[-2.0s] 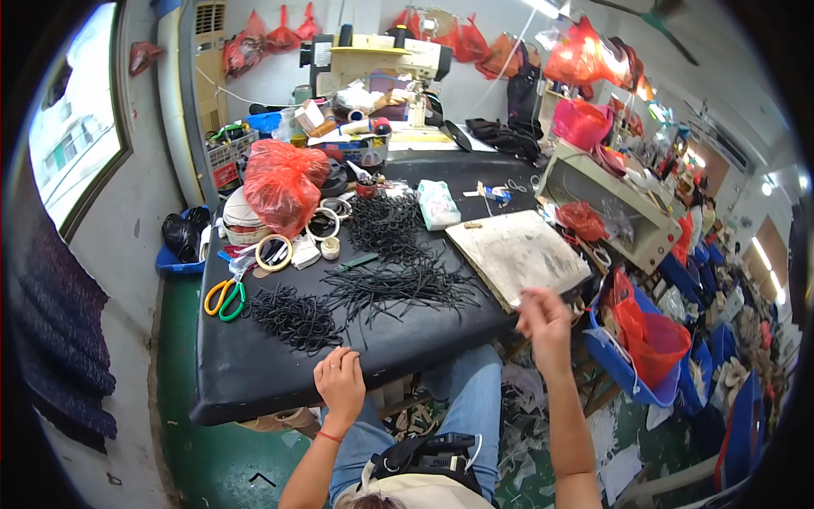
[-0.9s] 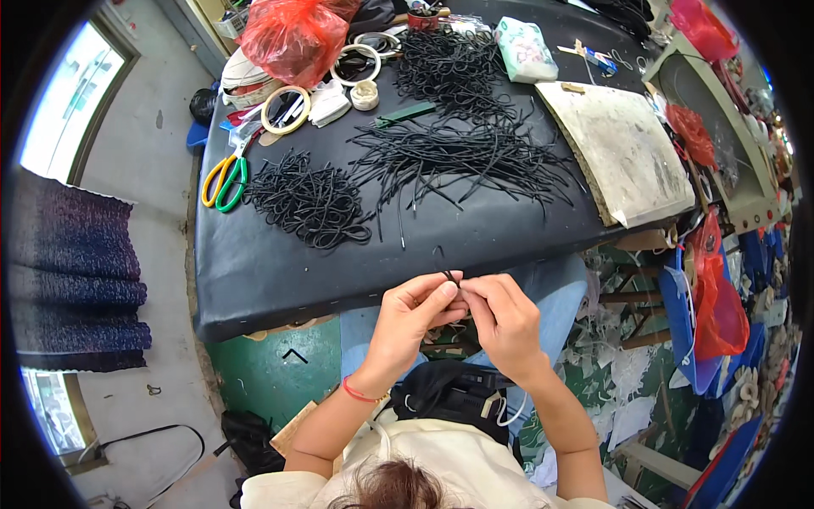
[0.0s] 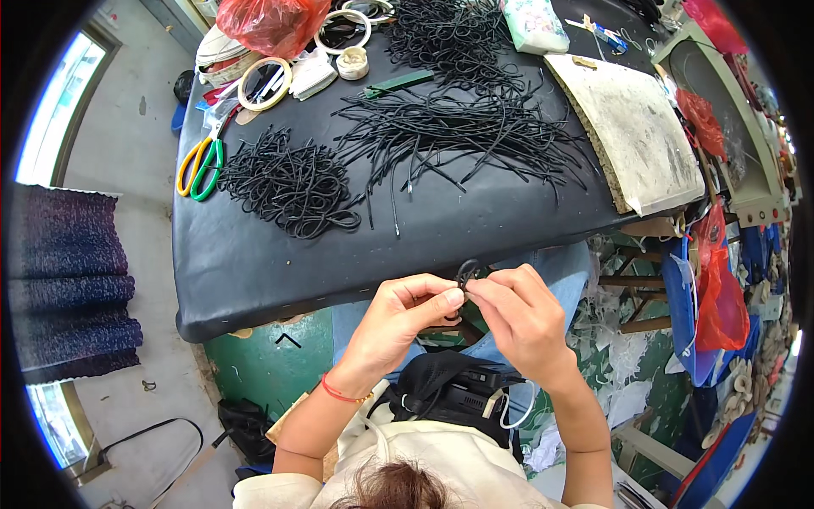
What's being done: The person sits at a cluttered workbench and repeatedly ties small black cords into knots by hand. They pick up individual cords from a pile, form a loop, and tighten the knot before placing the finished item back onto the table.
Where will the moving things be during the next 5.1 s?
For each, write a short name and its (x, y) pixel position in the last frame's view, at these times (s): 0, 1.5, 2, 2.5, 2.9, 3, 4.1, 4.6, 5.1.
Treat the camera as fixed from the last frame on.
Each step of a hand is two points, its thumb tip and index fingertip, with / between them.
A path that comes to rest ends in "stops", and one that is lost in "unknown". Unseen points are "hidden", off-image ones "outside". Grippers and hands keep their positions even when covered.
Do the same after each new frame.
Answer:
black cord: (463, 285) (462, 282) (470, 285) (471, 302) (472, 306) (475, 306) (467, 289) (451, 279) (472, 309)
left hand: (453, 293)/(461, 293) (454, 290)/(452, 276) (467, 299)/(464, 290) (477, 320)/(476, 292) (470, 312)/(476, 303) (472, 316)/(475, 309) (462, 296)/(463, 298) (442, 271)/(456, 270) (464, 310)/(473, 314)
right hand: (483, 299)/(478, 281) (470, 306)/(467, 296) (475, 291)/(481, 280) (487, 273)/(486, 279) (483, 290)/(473, 298) (484, 292)/(482, 304) (479, 306)/(473, 298) (497, 290)/(495, 284) (484, 265)/(468, 285)

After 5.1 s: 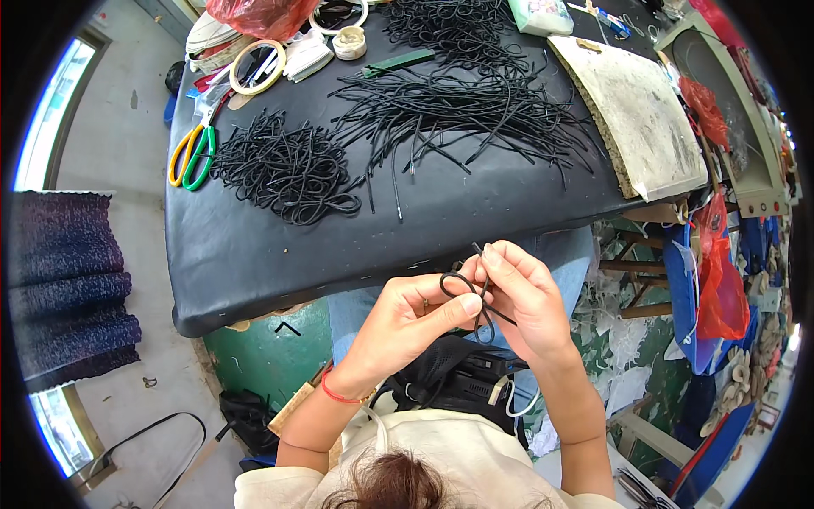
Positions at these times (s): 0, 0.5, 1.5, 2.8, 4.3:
black cord: (481, 296) (472, 280) (467, 287) hidden hidden
black cord: hidden hidden hidden (439, 275) (426, 263)
left hand: (472, 297)/(481, 301) (462, 288)/(470, 271) (454, 292)/(466, 283) (427, 286)/(431, 275) (425, 263)/(432, 266)
right hand: (493, 249)/(476, 271) (487, 267)/(478, 266) (488, 280)/(478, 283) (461, 266)/(449, 244) (456, 284)/(442, 254)

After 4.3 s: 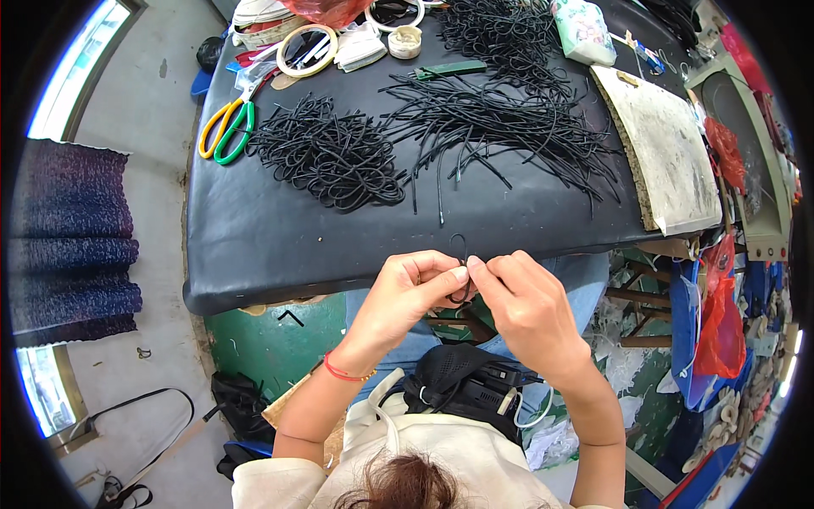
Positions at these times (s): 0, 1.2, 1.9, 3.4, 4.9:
black cord: (463, 270) (493, 290) (470, 270) (476, 293) (483, 277)
left hand: (463, 270)/(467, 273) (471, 298)/(476, 293) (455, 272)/(466, 259) (479, 307)/(472, 276) (477, 286)/(479, 286)
right hand: (490, 293)/(481, 263) (514, 270)/(513, 258) (490, 301)/(486, 277) (492, 275)/(489, 277) (494, 289)/(488, 284)

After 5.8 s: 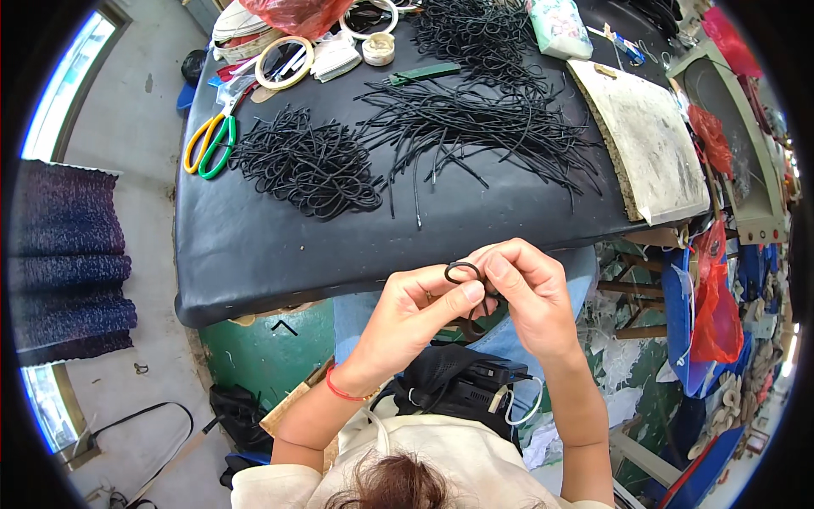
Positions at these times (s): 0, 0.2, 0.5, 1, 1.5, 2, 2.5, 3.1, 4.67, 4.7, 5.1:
black cord: (481, 288) (484, 290) (470, 268) (474, 269) (468, 272) (474, 279) hidden hidden hidden hidden hidden
black cord: hidden hidden hidden hidden hidden hidden hidden (510, 163) (473, 251) (473, 252) (456, 246)
left hand: (472, 288)/(487, 288) (475, 292)/(489, 292) (460, 273)/(473, 266) (468, 280)/(469, 276) (465, 280)/(460, 281) (470, 288)/(473, 284) (309, 199)/(278, 177) (497, 169)/(504, 151) (459, 252)/(470, 254) (459, 254)/(469, 256) (448, 251)/(455, 256)
right hand: (493, 256)/(475, 266) (493, 244)/(478, 269) (500, 233)/(487, 229) (487, 282)/(480, 273) (486, 274)/(474, 273) (481, 255)/(483, 279) (503, 143)/(505, 133) (529, 167)/(532, 150) (485, 263)/(485, 245) (486, 264)/(487, 245) (503, 269)/(500, 252)

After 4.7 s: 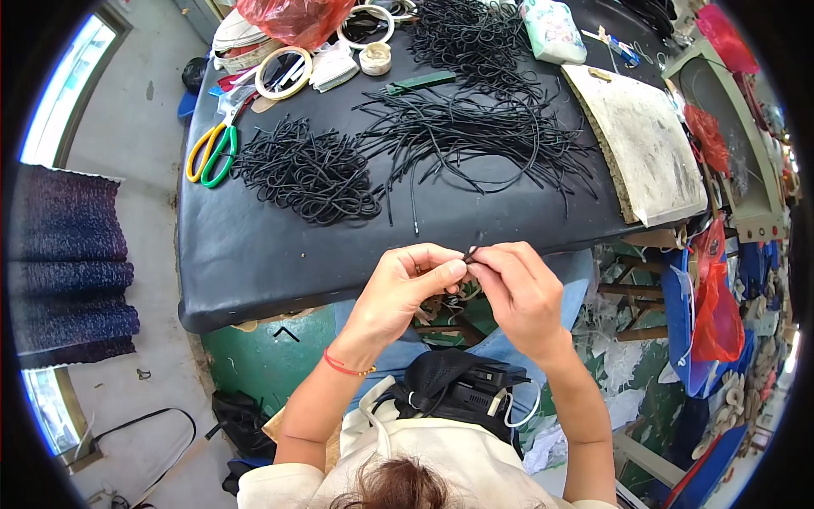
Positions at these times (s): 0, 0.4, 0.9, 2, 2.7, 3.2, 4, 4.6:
black cord: (469, 257) (453, 252) (470, 265) (461, 284) (466, 297) (481, 296) (481, 282) (470, 267)
left hand: (456, 260)/(466, 261) (446, 257)/(452, 261) (454, 263)/(465, 252) (472, 291)/(471, 276) (470, 307)/(465, 302) (473, 318)/(479, 308) (474, 290)/(470, 280) (462, 269)/(465, 271)
right hand: (483, 269)/(483, 251) (500, 274)/(496, 257) (485, 281)/(478, 267) (472, 268)/(473, 261) (476, 277)/(480, 290) (487, 258)/(497, 283) (481, 257)/(490, 283) (479, 276)/(473, 272)

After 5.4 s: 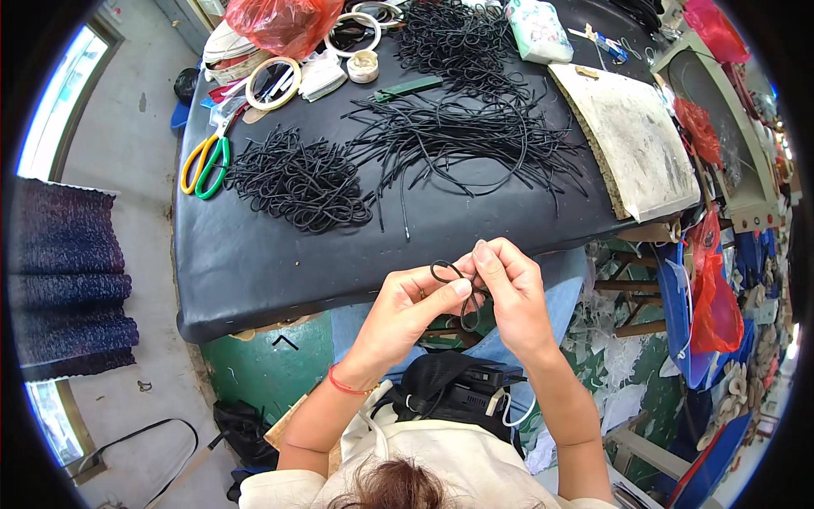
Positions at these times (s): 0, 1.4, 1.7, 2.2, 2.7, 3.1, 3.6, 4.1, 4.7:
black cord: hidden hidden hidden hidden hidden hidden (464, 233) (465, 255) (447, 243)
left hand: (461, 285)/(474, 288) (470, 287)/(476, 277) (476, 295)/(475, 285) (463, 285)/(461, 283) (455, 289)/(463, 268) (365, 234)/(364, 221) (444, 240)/(450, 216) (442, 272)/(452, 270) (443, 250)/(451, 242)
right hand: (482, 247)/(467, 267) (483, 260)/(487, 265) (482, 254)/(490, 265) (470, 266)/(480, 279) (514, 238)/(470, 263) (485, 234)/(484, 227) (478, 245)/(474, 229) (518, 228)/(527, 220) (468, 258)/(468, 241)

